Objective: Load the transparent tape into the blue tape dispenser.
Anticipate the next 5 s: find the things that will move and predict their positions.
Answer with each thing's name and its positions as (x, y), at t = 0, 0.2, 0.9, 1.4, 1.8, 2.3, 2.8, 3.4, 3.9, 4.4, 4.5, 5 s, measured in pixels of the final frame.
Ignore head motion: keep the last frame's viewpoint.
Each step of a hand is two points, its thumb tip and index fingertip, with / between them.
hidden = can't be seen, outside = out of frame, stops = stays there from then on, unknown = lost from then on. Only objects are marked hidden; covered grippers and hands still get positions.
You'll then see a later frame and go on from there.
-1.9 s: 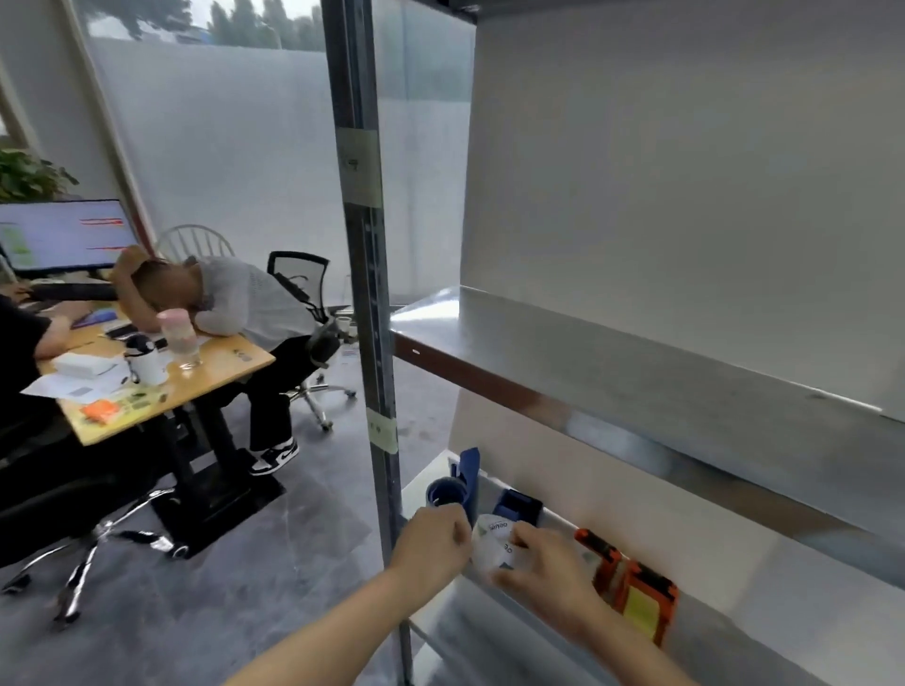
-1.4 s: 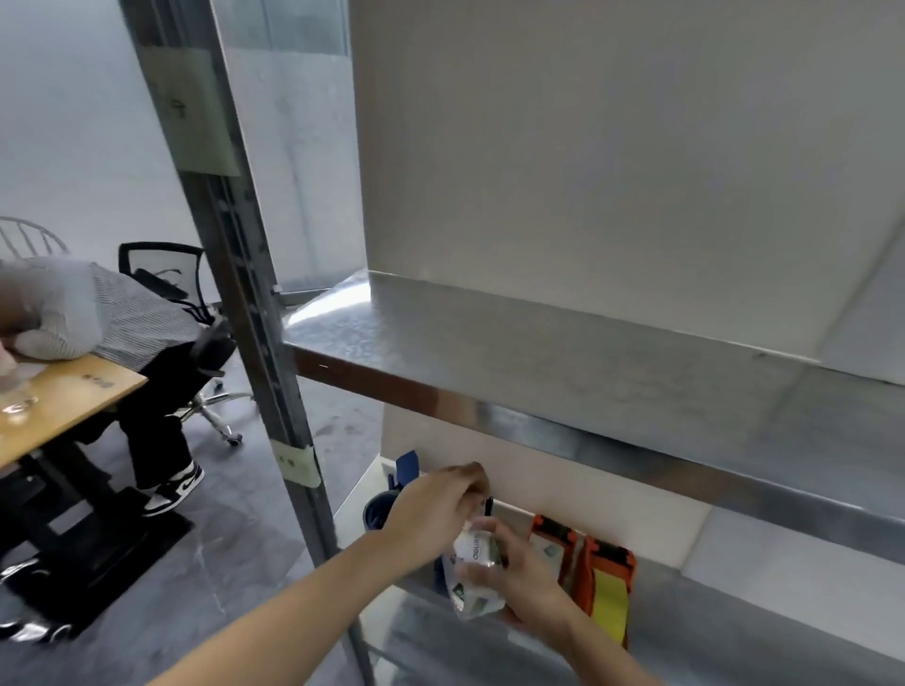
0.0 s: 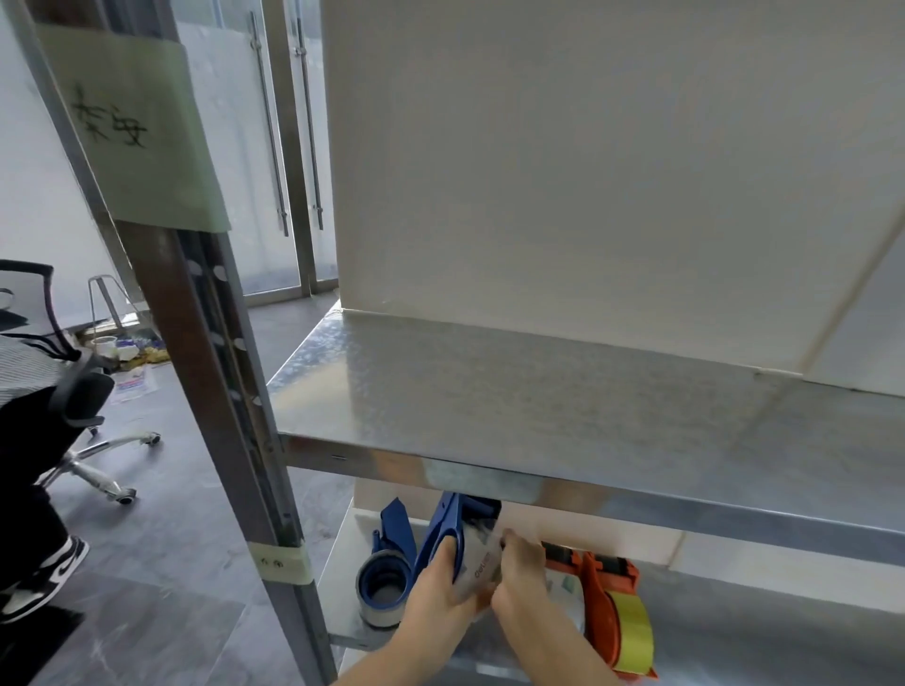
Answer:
transparent tape roll: (478, 562) (475, 571) (474, 584) (455, 568) (458, 560) (476, 591) (483, 577) (493, 595) stops
blue tape dispenser: (452, 530) (459, 534) (472, 541) (459, 533) (456, 536) (473, 568) (485, 553) (456, 572) stops
blue tape dispenser: (390, 554) (390, 554) (390, 554) (390, 554) (390, 554) (390, 554) (390, 554) (391, 541) (403, 564) (406, 587) (406, 589) (410, 615)
empty tape core: (383, 594) (383, 594) (383, 594) (383, 594) (383, 594) (383, 594) (383, 594) (381, 570) (395, 567) (434, 556) (431, 555) (486, 539)
left hand: (506, 593)/(469, 544) (500, 598)/(452, 537) (497, 628)/(485, 571) (478, 602)/(473, 572) (478, 580)/(477, 569) (487, 578)/(475, 575) (500, 582)/(482, 571) (364, 609)/(365, 591) (376, 556)/(380, 558) (399, 608)/(390, 569) (398, 609)/(389, 571) (425, 575)/(413, 521)
right hand: (504, 533)/(494, 531) (521, 502)/(521, 512) (514, 484)/(507, 488) (471, 488)/(465, 504) (478, 489)/(461, 508) (492, 527)/(473, 565) (499, 552)/(505, 548) (364, 600)/(363, 577) (398, 572)/(400, 566) (434, 558)/(441, 552) (433, 554)/(437, 549) (484, 561)/(490, 551)

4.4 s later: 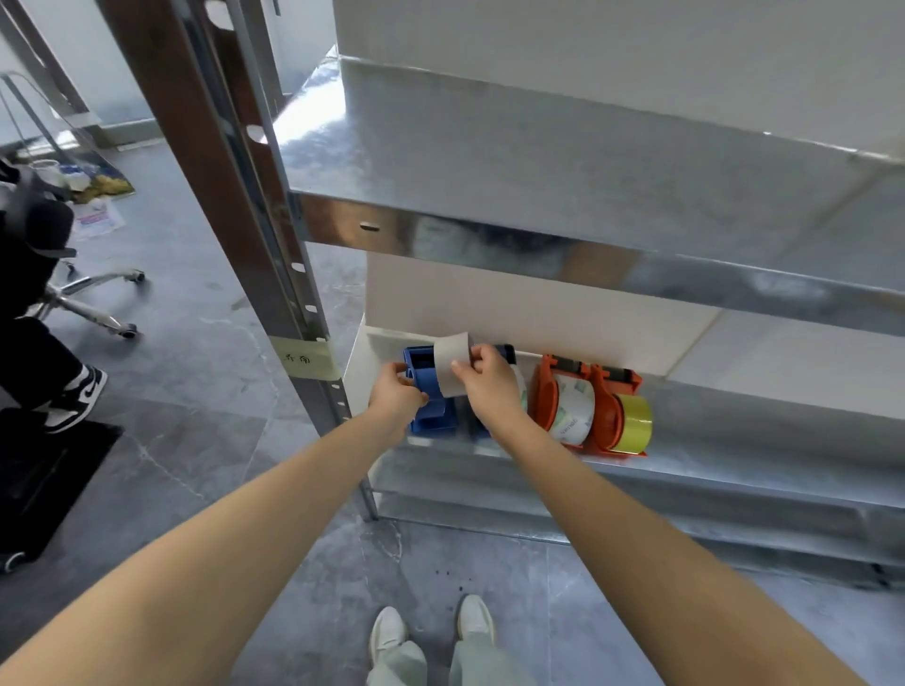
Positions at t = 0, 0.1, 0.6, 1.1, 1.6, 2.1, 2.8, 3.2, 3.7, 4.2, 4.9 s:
blue tape dispenser: (427, 389) (427, 390) (436, 405) (434, 391) stops
empty tape core: (452, 364) (450, 362) (509, 348) (759, 421) outside outside outside outside outside outside outside
left hand: (423, 405)/(410, 374) (422, 405)/(410, 376) (449, 376)/(433, 330) (687, 432)/(670, 373) outside outside outside outside outside outside outside
right hand: (457, 361)/(462, 358) (456, 358)/(459, 354) (510, 361)/(515, 353) (778, 443)/(778, 431) outside outside outside outside outside outside outside

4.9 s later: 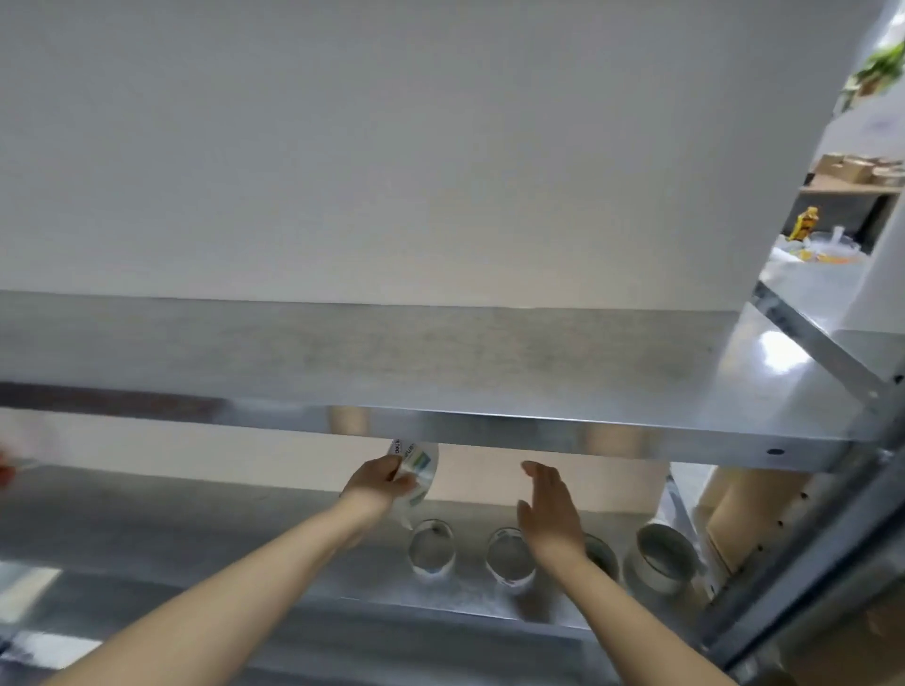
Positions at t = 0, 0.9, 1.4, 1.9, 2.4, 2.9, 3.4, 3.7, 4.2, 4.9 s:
transparent tape roll: (413, 471) outside outside outside outside outside outside outside outside outside
left hand: (403, 482)/(398, 491) outside outside outside outside outside outside outside outside outside
right hand: (519, 499)/(515, 461) outside outside outside outside outside outside outside outside outside

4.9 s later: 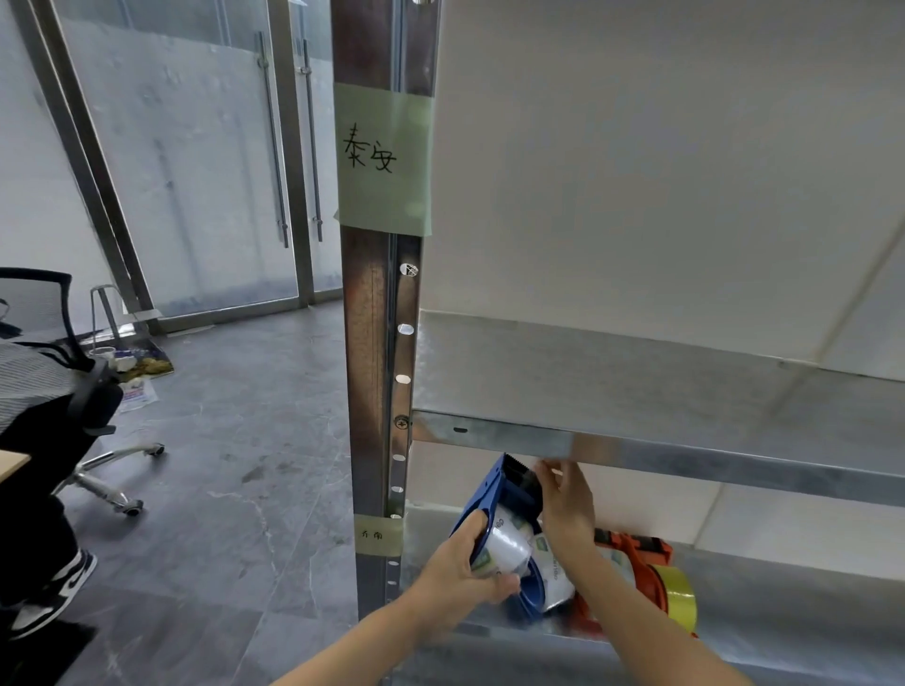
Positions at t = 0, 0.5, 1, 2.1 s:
blue tape dispenser: (502, 509) (494, 493) (478, 509) (462, 532)
transparent tape roll: (505, 543) (496, 534) (467, 551) (466, 575)
left hand: (524, 588)/(496, 526) (518, 560)/(516, 548) (491, 556)/(488, 577) (471, 539)/(467, 554)
right hand: (540, 461)/(537, 477) (529, 437)/(521, 437) (499, 477)/(493, 459) (495, 520)/(472, 542)

